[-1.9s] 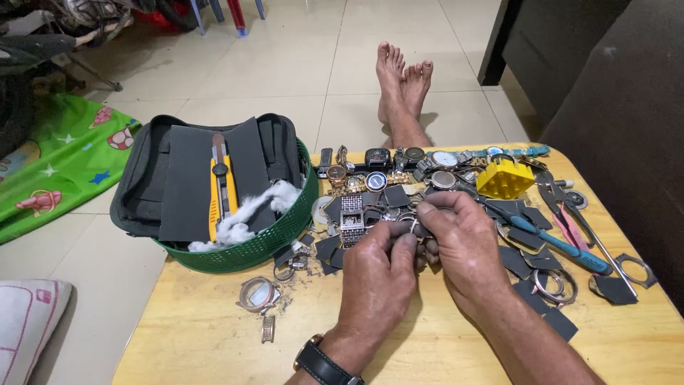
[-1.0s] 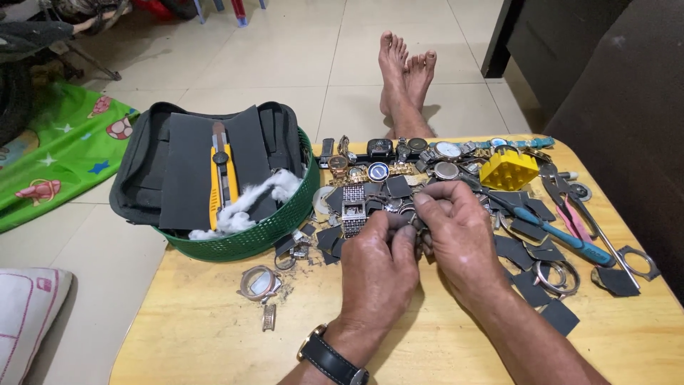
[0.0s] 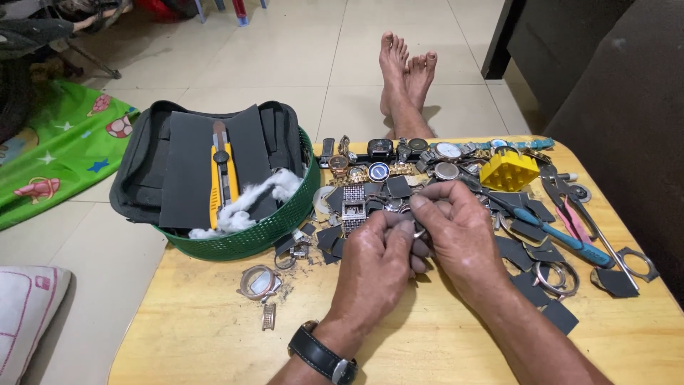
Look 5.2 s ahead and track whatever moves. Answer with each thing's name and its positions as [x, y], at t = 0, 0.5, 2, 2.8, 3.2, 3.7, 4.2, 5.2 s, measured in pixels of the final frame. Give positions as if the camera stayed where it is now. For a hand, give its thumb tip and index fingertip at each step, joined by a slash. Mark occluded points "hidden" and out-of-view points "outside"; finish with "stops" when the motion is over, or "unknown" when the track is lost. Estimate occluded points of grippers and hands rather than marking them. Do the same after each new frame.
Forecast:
small silver watch case: [415, 225] [412, 224] [414, 226] [402, 221] [397, 217] [397, 215] [404, 218] [405, 220]
left hand: [413, 231]/[417, 230] [405, 226]/[414, 229] [410, 231]/[416, 231] [399, 223]/[408, 222] [395, 221]/[406, 221] [395, 219]/[401, 217] [398, 222]/[406, 219] [401, 226]/[409, 222]
right hand: [416, 204]/[417, 196] [414, 207]/[414, 195] [417, 202]/[421, 194] [404, 212]/[402, 202] [402, 214]/[396, 199] [403, 213]/[406, 192] [415, 203]/[425, 182] [414, 202]/[417, 192]

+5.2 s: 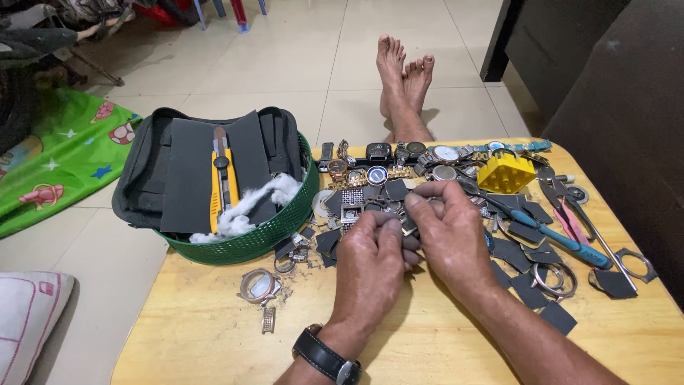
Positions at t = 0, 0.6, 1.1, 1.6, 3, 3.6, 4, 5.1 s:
left hand: [400, 229]/[408, 225] [396, 226]/[403, 224] [394, 227]/[400, 219] [404, 232]/[411, 216] [387, 219]/[399, 221] [398, 225]/[405, 225] [396, 224]/[401, 225] [388, 223]/[395, 223]
right hand: [413, 205]/[415, 195] [404, 216]/[408, 199] [410, 210]/[417, 192] [414, 205]/[416, 198] [403, 215]/[404, 209] [405, 212]/[406, 197] [405, 215]/[405, 194] [403, 220]/[402, 191]

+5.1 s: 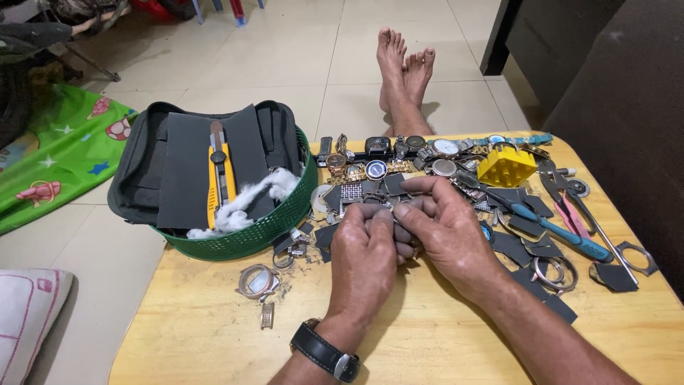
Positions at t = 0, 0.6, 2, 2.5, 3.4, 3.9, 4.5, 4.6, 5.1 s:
small silver watch case: [393, 215] [398, 216] [395, 212] [399, 216] [400, 216] [400, 215] [404, 218] [407, 220] [398, 213]
left hand: [387, 217]/[395, 218] [393, 217]/[398, 213] [394, 217]/[396, 218] [396, 220]/[396, 218] [395, 221]/[399, 215] [401, 224]/[405, 218] [400, 223]/[405, 218] [404, 227]/[407, 221] [397, 222]/[399, 215]
right hand: [403, 214]/[402, 185] [406, 213]/[400, 191] [407, 212]/[406, 187] [408, 205]/[411, 186] [406, 209]/[413, 184] [408, 205]/[413, 186] [409, 205]/[416, 184] [410, 201]/[417, 189] [405, 211]/[401, 193]

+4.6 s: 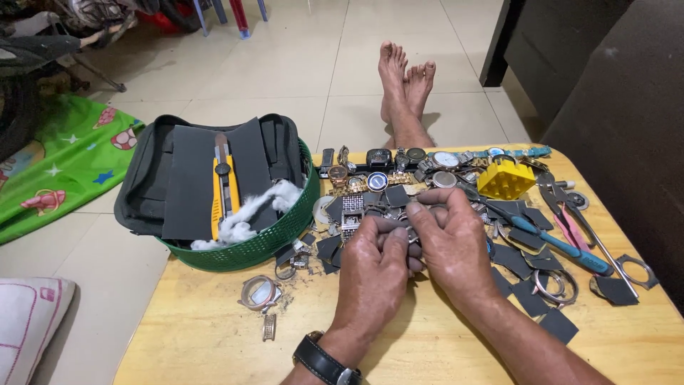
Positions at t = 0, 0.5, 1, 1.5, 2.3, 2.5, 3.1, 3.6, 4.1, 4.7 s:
left hand: [406, 239]/[409, 233] [398, 234]/[400, 227] [404, 238]/[407, 231] [409, 241]/[411, 236] [408, 243]/[405, 211] [401, 240]/[408, 216] [405, 238]/[409, 220] [405, 236]/[412, 227] [394, 229]/[401, 225] [394, 229]/[404, 223]
right hand: [411, 214]/[418, 201] [406, 224]/[402, 206] [410, 215]/[415, 201] [412, 212]/[418, 198] [419, 213]/[424, 198] [412, 223]/[414, 198] [410, 220]/[416, 198] [411, 212]/[413, 206] [404, 223]/[408, 203] [408, 217]/[411, 200]

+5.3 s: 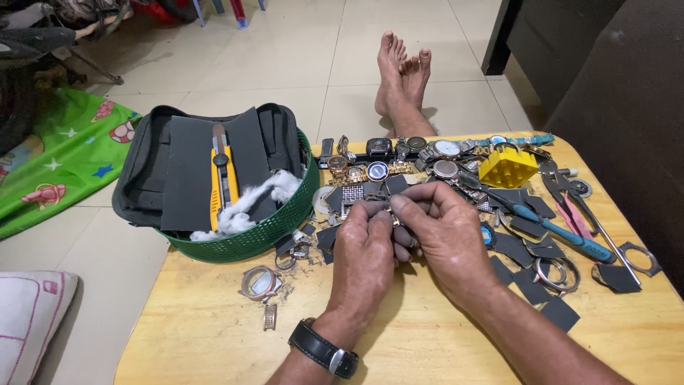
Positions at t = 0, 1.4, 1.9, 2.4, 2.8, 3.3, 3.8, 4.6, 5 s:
left hand: [385, 217]/[397, 211] [381, 211]/[393, 214] [402, 221]/[402, 206] [403, 219]/[406, 219] [409, 222]/[414, 226] [399, 219]/[405, 216] [404, 224]/[410, 222] [395, 215]/[404, 217] [403, 215]/[407, 230]
right hand: [398, 207]/[400, 200] [404, 203]/[408, 190] [416, 203]/[416, 185] [411, 204]/[414, 191] [412, 206]/[410, 193] [414, 208]/[411, 188] stops

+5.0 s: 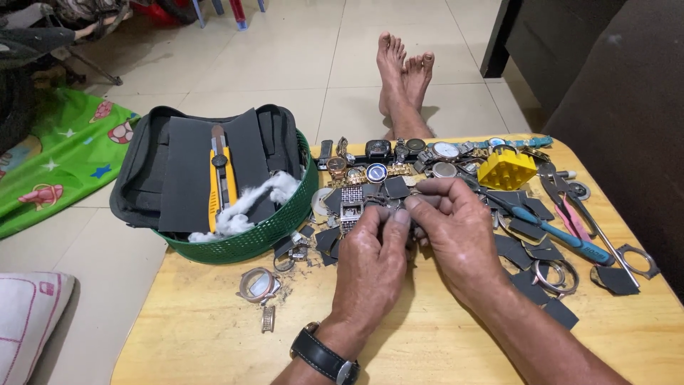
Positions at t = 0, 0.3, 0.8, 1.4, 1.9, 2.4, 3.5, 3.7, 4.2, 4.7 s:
small dark sandpaper piece: [413, 219] [410, 219] [406, 219] hidden hidden hidden [406, 217] [400, 231] [402, 217] [404, 225]
left hand: [404, 217]/[408, 232] [410, 220]/[409, 236] [385, 208]/[395, 226] [383, 213]/[396, 219] [382, 217]/[391, 214] [401, 224]/[411, 209] [397, 220]/[405, 223] [388, 215]/[397, 221] [378, 216]/[390, 217] [379, 207]/[395, 211]
right hand: [411, 209]/[415, 190] [412, 208]/[417, 187] [409, 207]/[408, 194] [408, 208]/[416, 188] [406, 208]/[411, 193] [410, 206]/[411, 193] [407, 207]/[409, 192] [402, 220]/[406, 187] [408, 207]/[414, 190] [403, 208]/[412, 194]

